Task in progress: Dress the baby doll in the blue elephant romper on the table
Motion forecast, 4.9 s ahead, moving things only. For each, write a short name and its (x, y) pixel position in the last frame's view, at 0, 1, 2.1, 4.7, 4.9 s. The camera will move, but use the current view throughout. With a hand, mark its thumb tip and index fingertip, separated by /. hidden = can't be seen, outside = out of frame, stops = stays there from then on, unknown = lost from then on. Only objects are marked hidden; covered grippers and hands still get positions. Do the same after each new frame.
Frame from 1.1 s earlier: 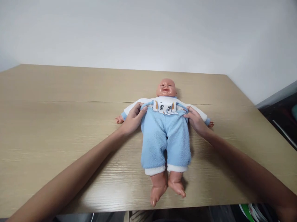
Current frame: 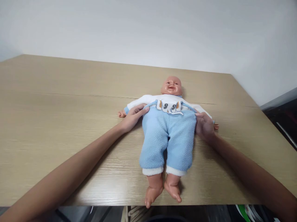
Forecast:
left hand: (150, 108)/(151, 112) (143, 107)/(143, 108) (136, 105)/(138, 104) (157, 92)/(154, 100) (157, 96)/(153, 100)
right hand: (192, 112)/(184, 108) (134, 100)/(134, 93) (149, 101)/(144, 99) (158, 100)/(167, 98) (158, 100)/(168, 98)

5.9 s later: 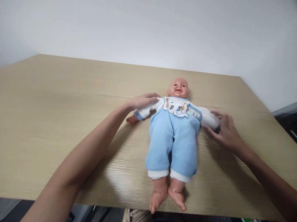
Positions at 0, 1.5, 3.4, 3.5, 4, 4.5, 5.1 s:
baby doll in white top: (175, 116) (173, 121) (174, 121) (174, 122) (175, 120) (175, 116) (174, 116)
left hand: (159, 101)/(162, 101) (195, 100)/(190, 101) (189, 102)/(191, 100) (189, 103)/(191, 101) (186, 101)/(181, 97) (160, 113)/(156, 115) (158, 107)/(157, 106)
right hand: (205, 127)/(210, 113) (197, 112)/(195, 114) unknown

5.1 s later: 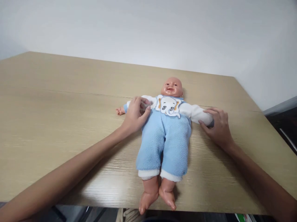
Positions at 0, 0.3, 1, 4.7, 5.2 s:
baby doll in white top: (168, 116) (167, 118) (166, 118) (138, 99) (146, 101)
blue elephant romper: (165, 136) (165, 136) (165, 136) (127, 120) (139, 125)
left hand: (151, 107)/(150, 106) (192, 113)/(192, 105) (194, 110)/(194, 102) (93, 139)/(96, 147) unknown
right hand: (200, 121)/(202, 112) (203, 122)/(206, 115) (207, 119)/(197, 114) (164, 121)/(163, 120) (182, 130)/(182, 130)

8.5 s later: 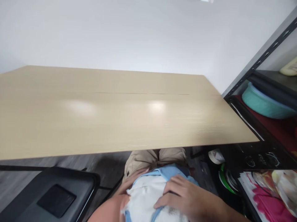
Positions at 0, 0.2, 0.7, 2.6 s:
baby doll in white top: (148, 197) (142, 200) (151, 204) (144, 201)
blue elephant romper: (173, 174) (174, 176) (176, 178) (177, 186)
right hand: (164, 217)/(153, 208) (151, 221)/(145, 219) outside (183, 170)/(184, 168)

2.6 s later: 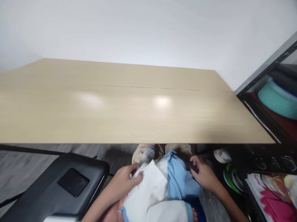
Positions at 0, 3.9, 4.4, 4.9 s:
baby doll in white top: (151, 191) (164, 115) (159, 103) (158, 98)
right hand: (188, 166)/(189, 164) (179, 96)/(178, 103) (176, 99)/(176, 105) (175, 104)/(177, 100)

